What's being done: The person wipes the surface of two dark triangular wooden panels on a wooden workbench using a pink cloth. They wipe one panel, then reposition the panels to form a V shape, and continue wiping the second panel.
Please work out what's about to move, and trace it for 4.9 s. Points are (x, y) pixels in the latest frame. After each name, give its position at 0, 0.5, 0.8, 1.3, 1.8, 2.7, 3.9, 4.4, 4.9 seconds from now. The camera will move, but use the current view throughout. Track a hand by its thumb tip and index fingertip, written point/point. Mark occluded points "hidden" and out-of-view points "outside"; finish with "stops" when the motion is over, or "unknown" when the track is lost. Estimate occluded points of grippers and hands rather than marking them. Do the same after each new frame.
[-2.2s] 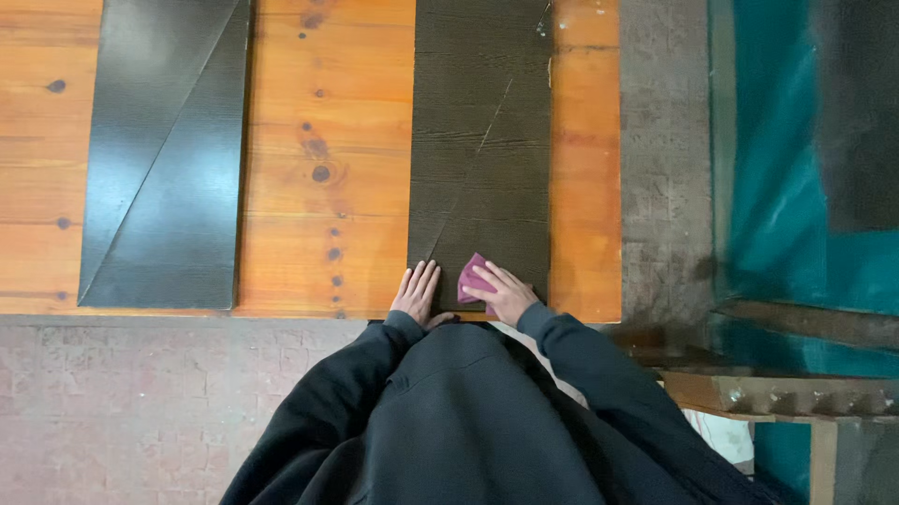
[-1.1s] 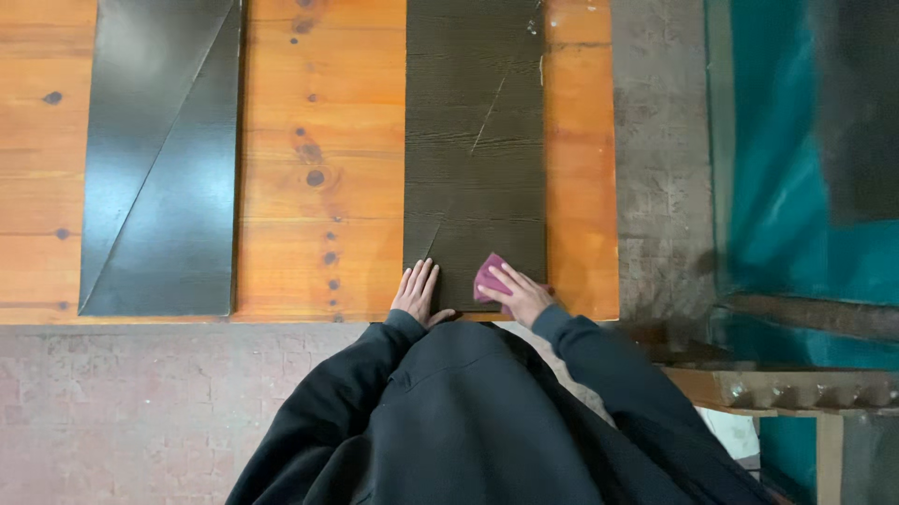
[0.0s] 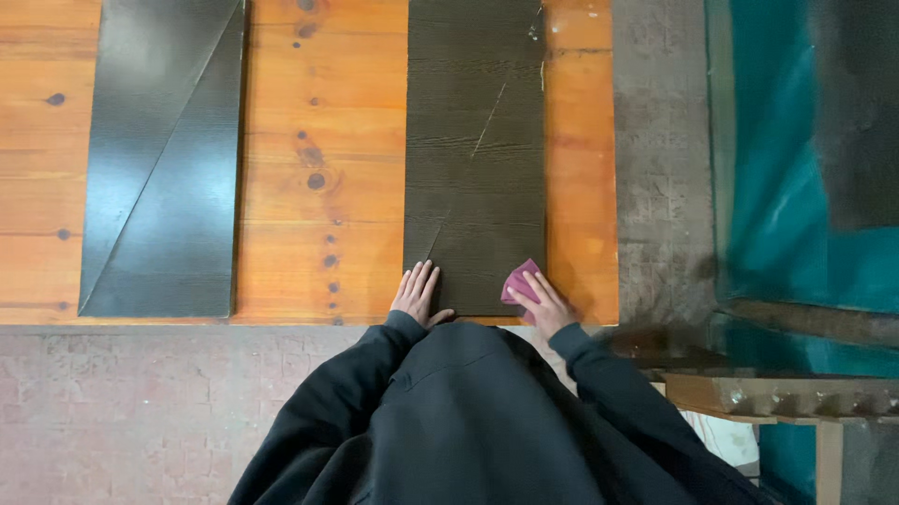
pink cloth: (523, 285) (526, 297) (524, 288) (531, 283) (511, 270) (497, 279) (446, 285) (461, 272) (466, 254)
left hand: (456, 313)/(440, 264) (457, 314)/(441, 265) (457, 313)/(440, 264) (456, 312)/(440, 264) (453, 311)/(440, 264) (450, 312)/(432, 263) (426, 316)/(423, 265) (440, 310)/(426, 259) (448, 308)/(430, 257)
right hand: (521, 313)/(507, 290) (530, 327)/(512, 304) (529, 313)/(507, 292) (534, 311)/(516, 289) (518, 290)/(496, 276) (507, 297)/(482, 290) (452, 305)/(430, 294) (470, 287)/(446, 278) (469, 276)/(451, 259)

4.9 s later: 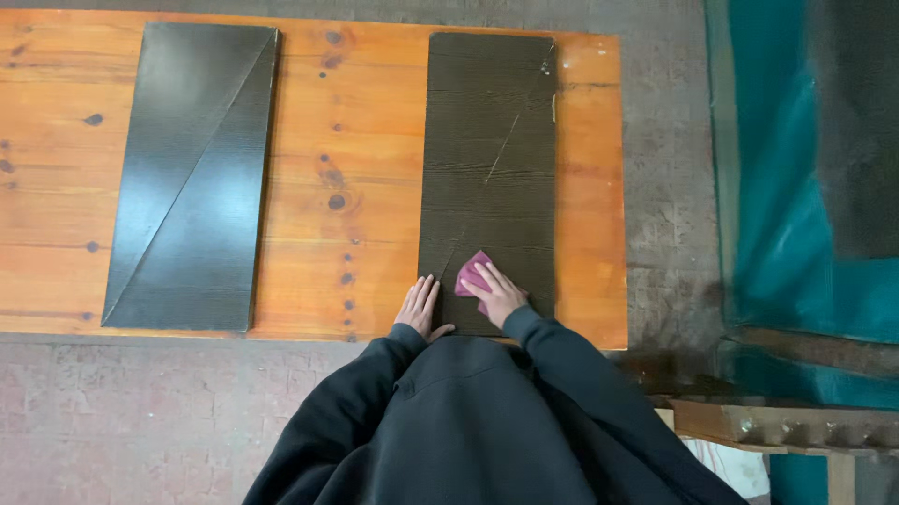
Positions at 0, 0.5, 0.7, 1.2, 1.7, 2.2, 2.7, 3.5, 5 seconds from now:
pink cloth: (476, 276) (464, 282) (484, 282) (492, 274) (510, 282) (520, 275) (506, 263) (479, 258) (484, 255)
left hand: (457, 330)/(441, 279) (460, 326)/(441, 279) (460, 326)/(441, 278) (462, 320)/(446, 277) (463, 321)/(450, 277) (464, 320)/(450, 277) (464, 319)/(447, 276) (464, 318)/(448, 276) (467, 309)/(447, 269)
right hand: (478, 298)/(461, 281) (465, 306)/(450, 292) (487, 305)/(471, 289) (489, 300)/(474, 276) (501, 300)/(493, 280) (517, 300)/(502, 272) (499, 291)/(488, 259) (479, 287)/(460, 260) (485, 281)/(466, 257)

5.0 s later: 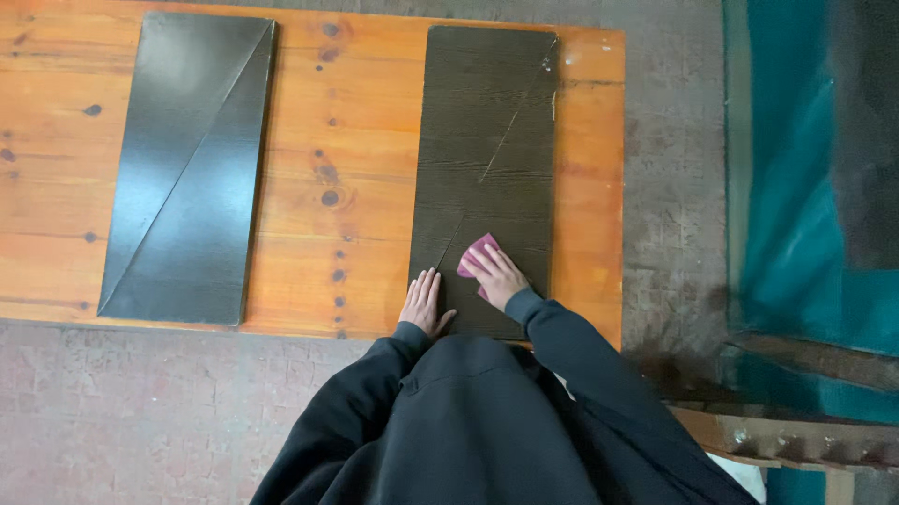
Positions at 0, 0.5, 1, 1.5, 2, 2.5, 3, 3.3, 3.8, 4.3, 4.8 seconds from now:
pink cloth: (479, 257) (477, 251) (474, 259) (511, 256) (521, 239) (513, 239) (503, 244) (519, 241) (476, 229) (478, 243) (509, 247)
left hand: (460, 311)/(441, 270) (461, 306)/(441, 263) (462, 303)/(446, 261) (458, 300)/(450, 258) (457, 297)/(450, 257) (458, 294)/(450, 254) (452, 295)/(448, 254) (449, 296)/(447, 256) (453, 287)/(444, 248) (460, 276)/(449, 243) (462, 277)/(457, 245)
right hand: (479, 282)/(460, 258) (470, 276)/(457, 249) (468, 288)/(452, 258) (503, 275)/(492, 251) (509, 259)/(503, 230) (502, 255)/(495, 228) (494, 257)/(490, 233) (507, 249)/(510, 220) (470, 245)/(469, 218) (473, 259)/(469, 232) (504, 264)/(500, 238)

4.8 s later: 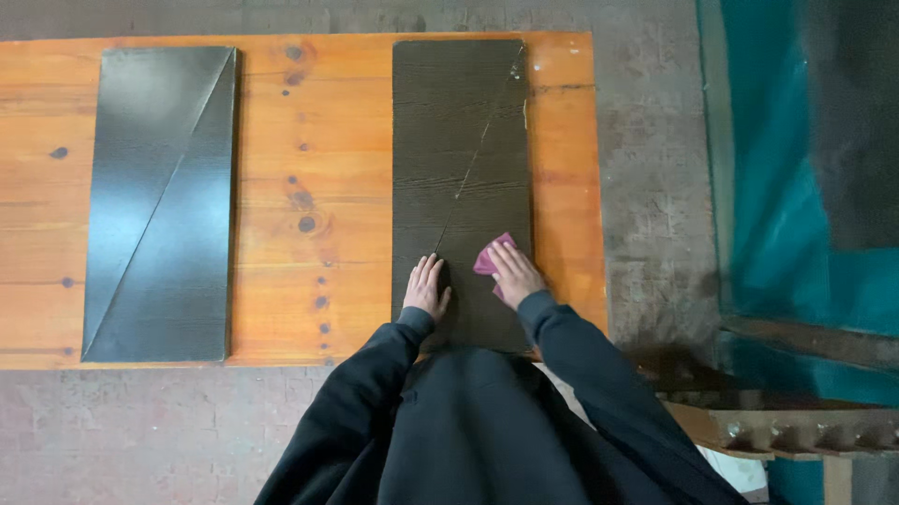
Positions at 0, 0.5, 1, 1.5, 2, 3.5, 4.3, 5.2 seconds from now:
pink cloth: (496, 255) (494, 244) (483, 235) (477, 224) (475, 225) (509, 217) (492, 206) (478, 192)
left hand: (451, 290)/(443, 257) (452, 292)/(443, 258) (457, 288)/(444, 258) (460, 294)/(447, 260) (452, 296)/(446, 261) (459, 284)/(454, 249) (461, 285)/(456, 250) (465, 272)/(459, 237)
right hand: (492, 272)/(486, 247) (490, 258)/(485, 235) (479, 248)/(475, 223) (471, 238)/(469, 213) (468, 237)/(469, 210) (502, 229)/(503, 204) (489, 220)/(483, 196) (471, 204)/(470, 180)

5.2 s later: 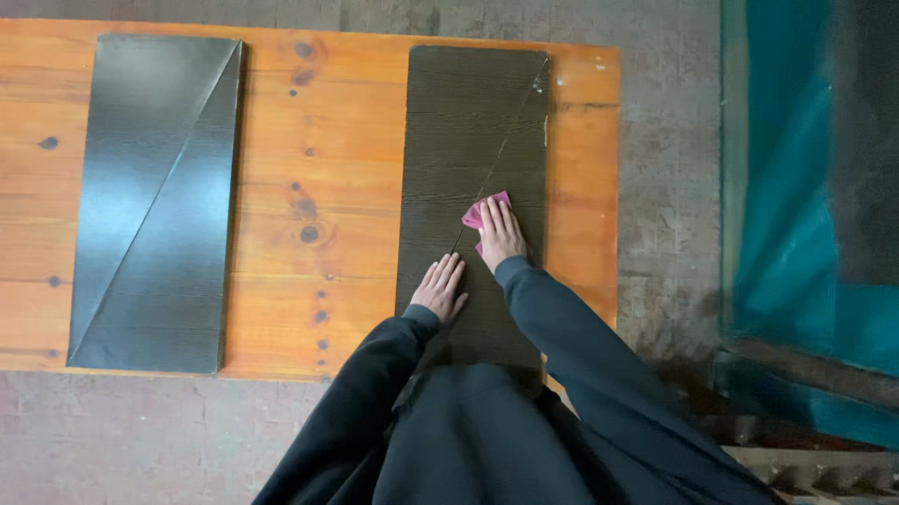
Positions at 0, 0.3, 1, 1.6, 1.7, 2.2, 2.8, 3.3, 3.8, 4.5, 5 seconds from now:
pink cloth: (487, 213) (485, 222) (484, 217) (518, 214) (523, 209) (505, 194) (491, 192) (498, 184) (510, 191) (506, 191) (502, 180)
left hand: (469, 294)/(465, 259) (472, 292)/(468, 257) (475, 284)/(475, 250) (478, 264)/(477, 227) (479, 262)/(478, 226) (480, 257)/(478, 221) (480, 254)/(476, 218) (481, 249)/(478, 214) (485, 245)/(481, 211) (486, 239)/(482, 207) (489, 224)/(484, 193)
right hand: (479, 225)/(480, 200) (483, 239)/(475, 215) (478, 232)/(476, 206) (512, 227)/(513, 201) (514, 219)/(520, 193) (497, 208)/(500, 181) (485, 209)/(480, 183) (492, 200)/(489, 174) (504, 206)/(503, 181) (501, 207)/(498, 180) (497, 198)/(495, 170)

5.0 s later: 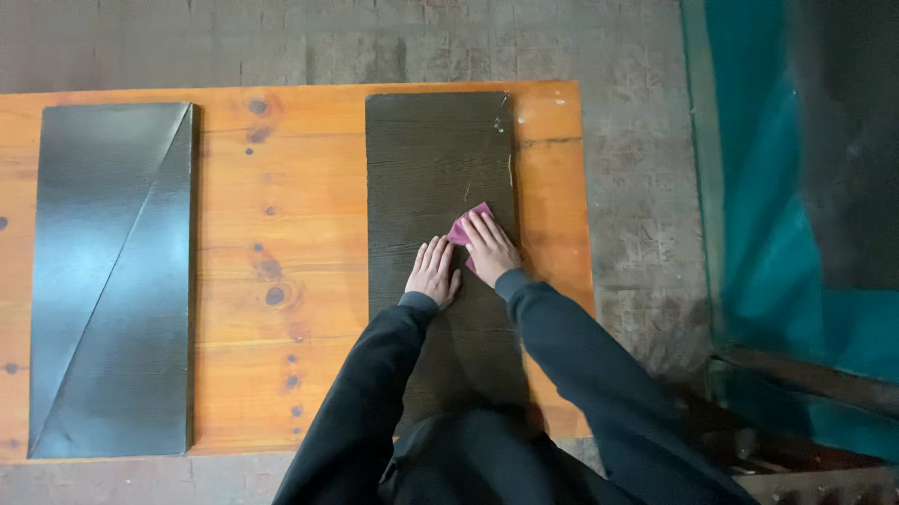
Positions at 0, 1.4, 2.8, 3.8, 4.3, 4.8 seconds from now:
pink cloth: (471, 226) (477, 212) (488, 176) (489, 170) (492, 158) (500, 145)
left hand: (461, 271)/(453, 240) (466, 261)/(461, 234) (467, 261)/(464, 225) (472, 257)/(467, 218) (484, 226)/(479, 188) (484, 226)/(479, 186)
right hand: (467, 243)/(462, 217) (475, 229)/(463, 207) (485, 190)/(478, 168) (484, 183)/(480, 159) (489, 173)/(481, 150) (497, 155)/(492, 130)

